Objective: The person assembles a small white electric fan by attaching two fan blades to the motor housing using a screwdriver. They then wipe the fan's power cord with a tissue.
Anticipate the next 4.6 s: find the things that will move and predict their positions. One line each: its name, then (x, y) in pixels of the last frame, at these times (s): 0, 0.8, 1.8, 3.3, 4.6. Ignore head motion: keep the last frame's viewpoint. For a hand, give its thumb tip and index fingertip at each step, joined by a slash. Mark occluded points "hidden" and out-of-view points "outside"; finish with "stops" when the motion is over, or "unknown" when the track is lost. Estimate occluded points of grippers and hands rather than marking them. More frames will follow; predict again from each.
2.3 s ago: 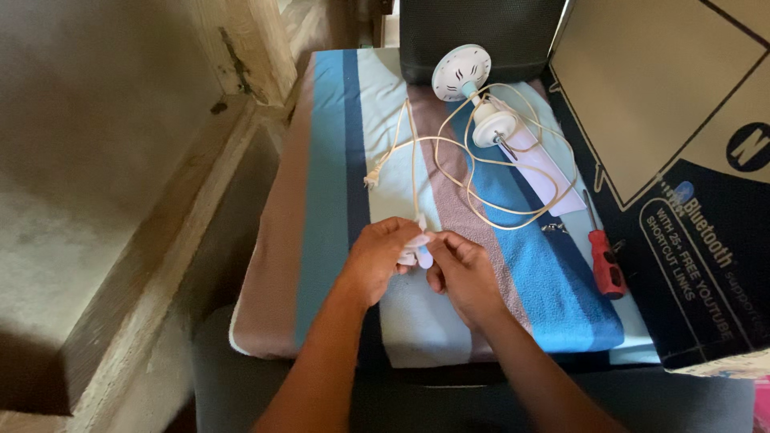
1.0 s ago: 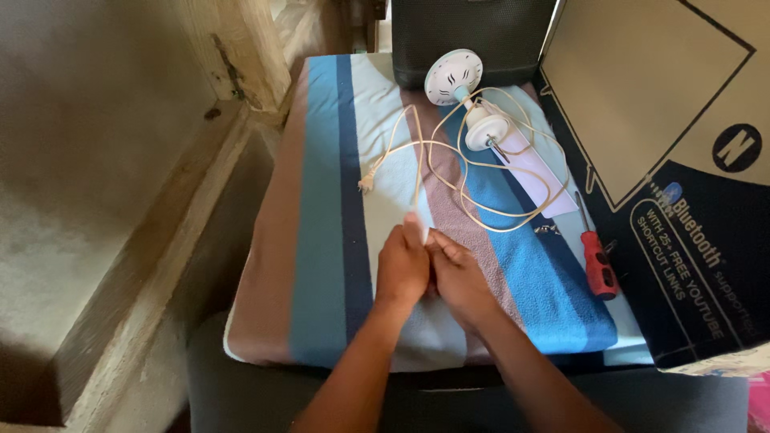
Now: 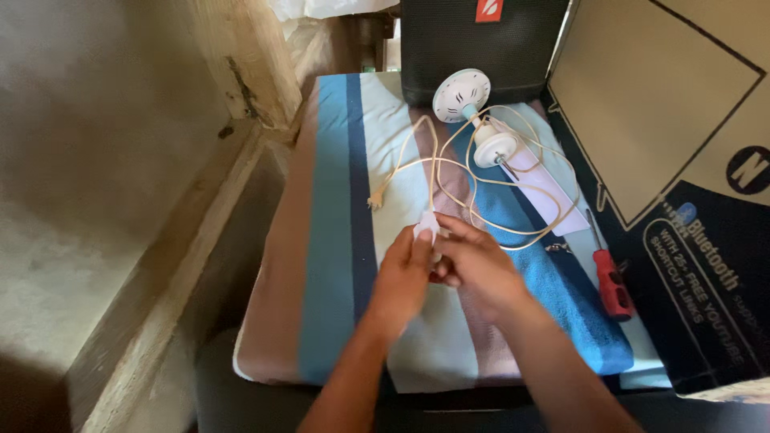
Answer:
white tissue: (426, 227) (427, 250) (414, 259) (419, 263) (414, 269)
cream power cord with switch and plug: (433, 192) (433, 196) (447, 213) (452, 217) (452, 218)
left hand: (424, 233)/(440, 240) (419, 232)/(430, 263) (419, 258)/(426, 252) (417, 245)/(432, 264) (412, 242)/(426, 259)
right hand: (434, 240)/(426, 217) (434, 224)/(418, 218) (435, 247)/(424, 232) (436, 248)/(416, 247) (431, 252)/(414, 249)

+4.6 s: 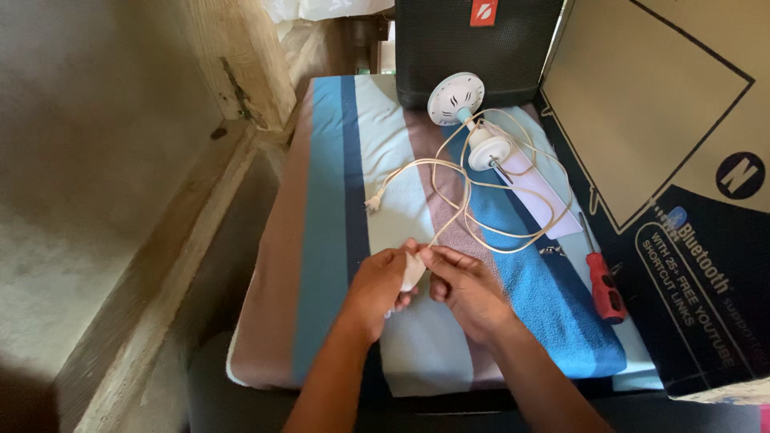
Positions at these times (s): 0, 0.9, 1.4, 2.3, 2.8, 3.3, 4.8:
white tissue: (413, 272) (422, 267) (433, 266) (421, 239) (386, 221) (356, 225) (391, 233)
cream power cord with switch and plug: (450, 221) (448, 213) (430, 198) (408, 197) (406, 244) (398, 247) (421, 260)
left hand: (410, 245)/(424, 262) (418, 251)/(423, 285) (419, 232)/(440, 247) (415, 222)/(435, 223) (385, 208)/(401, 211) (355, 204)/(363, 205) (384, 222)/(401, 224)
right hand: (429, 255)/(413, 252) (435, 243)/(420, 239) (435, 238)/(426, 223) (441, 234)/(425, 235) (430, 267)/(416, 257) (430, 270)/(419, 261) (444, 263)/(437, 285)

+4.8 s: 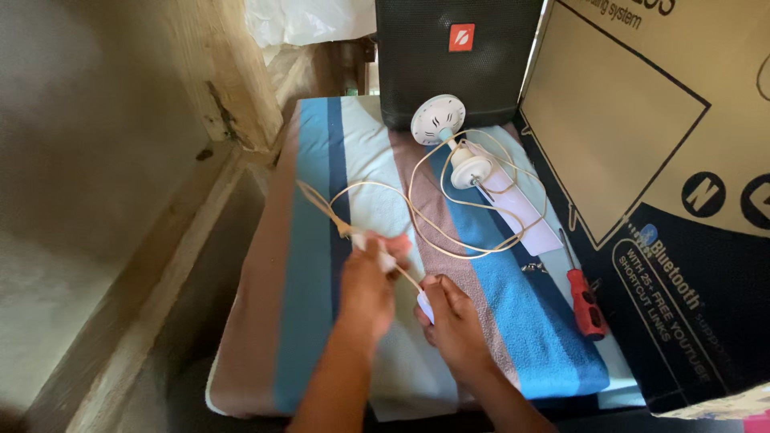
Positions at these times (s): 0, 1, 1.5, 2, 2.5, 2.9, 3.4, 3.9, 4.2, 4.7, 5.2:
white tissue: (377, 250) (396, 270) (410, 287) (414, 289) (422, 278) (325, 224) (409, 266) (356, 237) (412, 258) (379, 255) (412, 273)
cream power cord with switch and plug: (407, 277) (383, 247) (386, 248) (388, 241) (399, 226) (376, 262) (388, 234) (395, 265) (389, 229) (401, 265) (379, 240)
left hand: (370, 239)/(387, 241) (384, 246)/(414, 258) (412, 258)/(404, 263) (418, 275)/(416, 295) (424, 269)/(431, 278) (326, 215)/(336, 213) (408, 269)/(424, 281) (349, 218)/(368, 223) (424, 260)/(433, 273) (374, 242)/(392, 249) (415, 263)/(422, 279)
right hand: (429, 280)/(422, 302) (428, 278)/(412, 274) (434, 278)/(427, 260) (433, 278)/(426, 261) (436, 276)/(430, 266) (406, 289)/(396, 294) (415, 286)/(405, 301) (422, 280)/(419, 291) (433, 274)/(423, 284) (428, 279)/(419, 287) (435, 274)/(420, 282)

